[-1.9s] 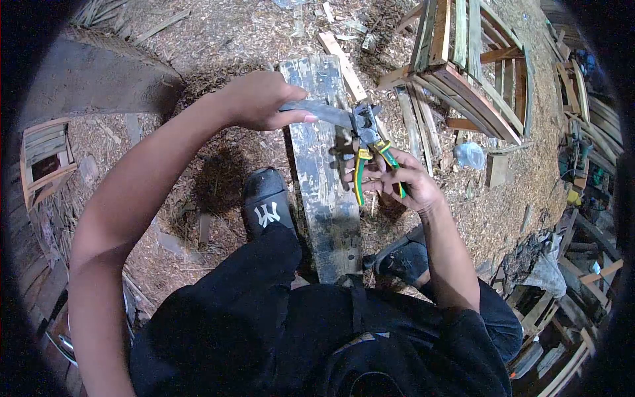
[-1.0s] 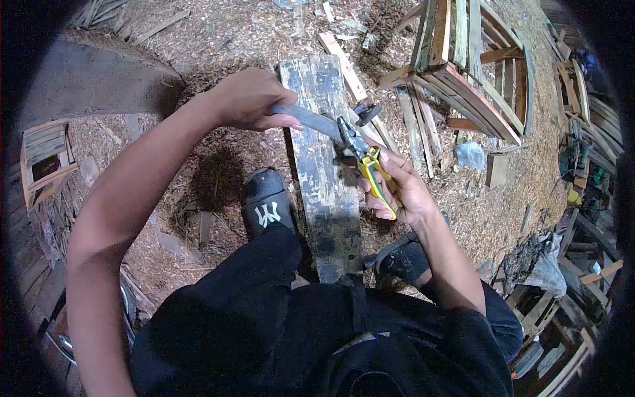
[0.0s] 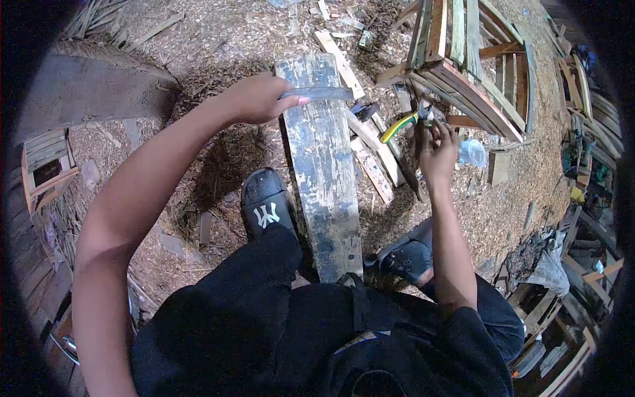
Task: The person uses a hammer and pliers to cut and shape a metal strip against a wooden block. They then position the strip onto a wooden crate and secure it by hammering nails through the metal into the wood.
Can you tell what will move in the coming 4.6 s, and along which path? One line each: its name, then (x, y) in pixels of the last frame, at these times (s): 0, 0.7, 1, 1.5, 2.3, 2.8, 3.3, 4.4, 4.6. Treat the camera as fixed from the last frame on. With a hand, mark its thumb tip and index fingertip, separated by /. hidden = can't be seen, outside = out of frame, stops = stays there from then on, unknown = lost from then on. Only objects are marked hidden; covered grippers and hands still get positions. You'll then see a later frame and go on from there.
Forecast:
wooden-handled hammer: (383, 149) (393, 140) (396, 127) (393, 122) (395, 121) (393, 121) (392, 121) (391, 126) (391, 127)
left hand: (305, 103)/(279, 106) (313, 93)/(279, 95) (312, 96)/(281, 90) (312, 96)/(282, 89) (310, 97)/(280, 90) (305, 102)/(281, 89) (305, 101)/(281, 86) (312, 99)/(281, 91) (312, 99)/(282, 98)
right hand: (429, 133)/(435, 124) (401, 160)/(402, 134) (404, 150)/(394, 112) (401, 153)/(392, 108) (400, 147)/(393, 104) (400, 144)/(391, 108) (400, 149)/(390, 112) (397, 149)/(389, 111) (394, 150)/(390, 113)

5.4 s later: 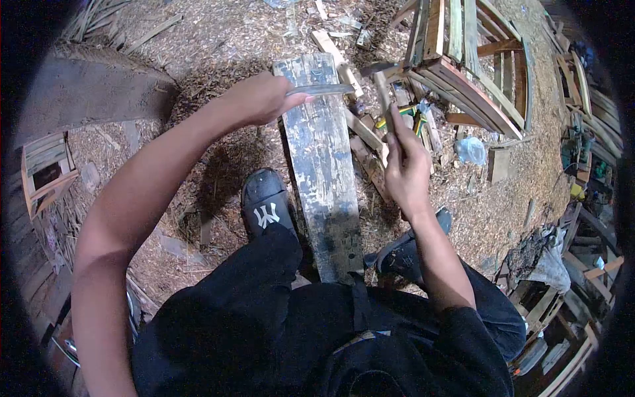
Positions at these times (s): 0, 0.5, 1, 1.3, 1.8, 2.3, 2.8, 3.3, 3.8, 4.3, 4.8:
wooden-handled hammer: (392, 123) (391, 129) (392, 130) (395, 126) (400, 133) (396, 127) (383, 137) (383, 139) (390, 134) (398, 121) (400, 121)
left hand: (306, 100)/(277, 107) (308, 102)/(278, 107) (304, 107)/(281, 104) (305, 107)/(281, 106) (305, 87)/(273, 115) (303, 100)/(273, 111) (300, 106)/(274, 107) (302, 105)/(275, 106) (300, 103)/(281, 94) (304, 101)/(289, 87) (302, 101)/(286, 89)
right hand: (392, 140)/(392, 108) (391, 138)/(389, 106) (393, 139)/(390, 110) (393, 141)/(393, 110) (402, 148)/(407, 125) (399, 138)/(401, 116) (384, 137)/(385, 121) (381, 137)/(382, 122) (390, 134)/(390, 115) (396, 134)/(399, 106) (397, 136)/(399, 107)

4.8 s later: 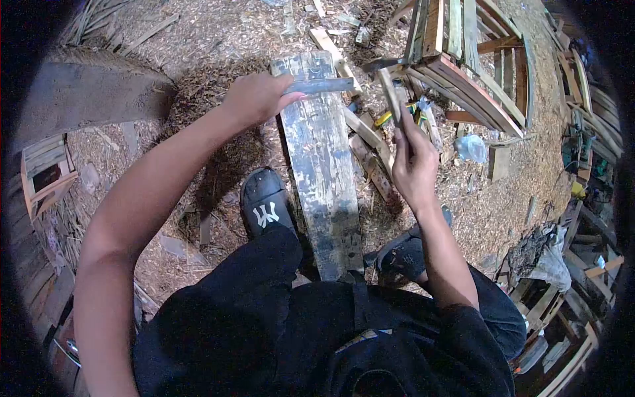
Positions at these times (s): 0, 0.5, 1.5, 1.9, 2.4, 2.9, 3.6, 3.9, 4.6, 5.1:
wooden-handled hammer: (399, 119) (386, 128) (386, 126) (395, 119) (387, 127) (395, 128) (394, 131) (393, 132) (392, 132) (377, 138)
left hand: (300, 100)/(284, 88) (302, 98)/(283, 88) (301, 99)/(282, 88) (301, 100)/(281, 90) (300, 97)/(281, 90) (302, 94)/(279, 90) (301, 70)/(271, 106) (297, 68)/(272, 95) (303, 92)/(282, 87) (300, 92)/(285, 81)
right hand: (396, 134)/(399, 105) (388, 141)/(390, 112) (389, 143)/(390, 112) (396, 140)/(398, 106) (392, 140)/(391, 109) (398, 140)/(402, 116) (393, 141)/(399, 119) (394, 142)/(398, 119) (394, 145)/(399, 118) (373, 152)/(376, 129)

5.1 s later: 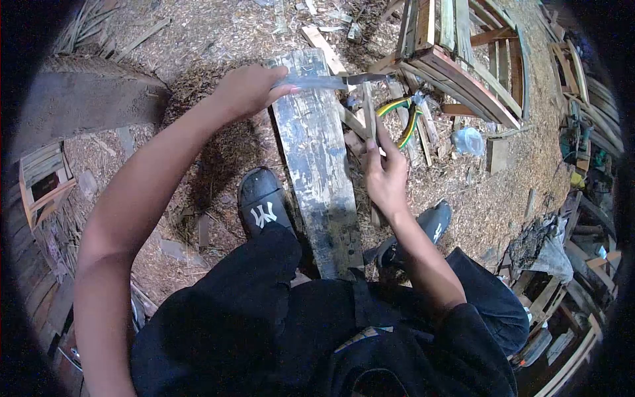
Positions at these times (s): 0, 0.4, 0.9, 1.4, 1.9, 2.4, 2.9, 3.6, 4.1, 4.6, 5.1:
grey metal strip: (284, 83) (286, 87) (282, 88) (282, 88) (284, 89) (286, 89) (293, 70) (277, 68) (280, 82) stops
wooden-handled hammer: (372, 134) (361, 139) (356, 137) (362, 130) (373, 119) (384, 120) (388, 132) (378, 136) (387, 137) (384, 119) (391, 110)
left hand: (293, 91)/(278, 80) (295, 96)/(278, 87) (296, 98)/(278, 88) (296, 98)/(278, 88) (296, 96)/(279, 87) (299, 96)/(275, 100) (298, 67)/(296, 74) (291, 68)/(280, 69) (292, 99)/(301, 81) (302, 86)/(324, 76) (301, 88)/(324, 76)
right hand: (369, 148)/(371, 124) (359, 141)/(357, 123) (358, 135)/(362, 115) (367, 139)/(369, 109) (376, 146)/(378, 100) (382, 139)/(383, 102) (389, 148)/(392, 120) (374, 143)/(373, 140) (384, 145)/(381, 140) (385, 138)/(388, 107) (393, 132)/(394, 98)

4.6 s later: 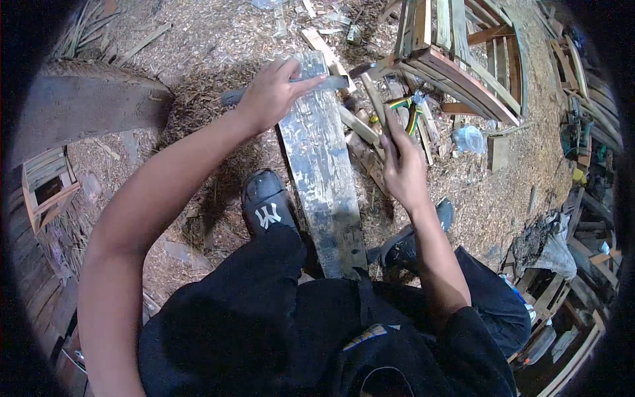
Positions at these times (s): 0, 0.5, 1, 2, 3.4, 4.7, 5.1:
grey metal strip: (285, 88) (286, 88) (284, 88) (285, 89) (284, 89) (284, 87) (290, 73)
wooden-handled hammer: (384, 119) (391, 110) (384, 114) (384, 110) (369, 126) (382, 129) (383, 151)
left hand: (303, 89)/(325, 78) (302, 90)/(325, 78) (303, 89)/(324, 77) (306, 92)/(322, 79) (311, 93)/(324, 80) (309, 93)/(323, 77) (290, 71)/(303, 65)
right hand: (385, 137)/(388, 107) (394, 132)/(393, 98) (388, 138)/(386, 104) (386, 140)/(389, 99) (377, 150)/(374, 115) (380, 154)/(385, 123) (409, 130)/(416, 132)

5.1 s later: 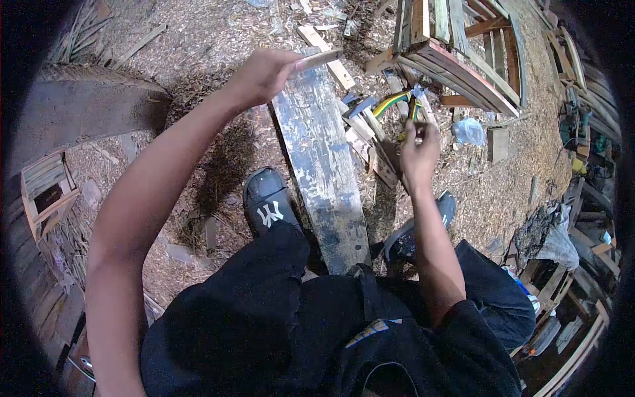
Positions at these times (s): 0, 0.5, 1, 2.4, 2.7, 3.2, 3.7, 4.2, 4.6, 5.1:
grey metal strip: (288, 69) (294, 71) (286, 80) (280, 91) (280, 90) (289, 85) (256, 84) (250, 80) (254, 78) (260, 67)
green and yellow pliers: (405, 100) (401, 95) (388, 87) (342, 111) (345, 112) (354, 106) (335, 112) (324, 112) (316, 115) (310, 126)
left hand: (288, 68)/(301, 61) (303, 68)/(310, 65) (296, 73)/(294, 77) (303, 84)/(289, 96) (304, 85)/(300, 93) (313, 82)/(302, 91) (267, 81)/(259, 87) (262, 77)/(260, 80) (263, 66)/(263, 67) (266, 45)/(263, 48)
right hand: (409, 123)/(416, 125) (441, 111)/(434, 111) (397, 93)/(408, 94) (348, 141)/(317, 124) (339, 115)/(323, 125) (333, 101)/(337, 122) (319, 113)/(334, 135) (315, 124)/(326, 126) (324, 129)/(331, 120) (327, 128)/(334, 120)

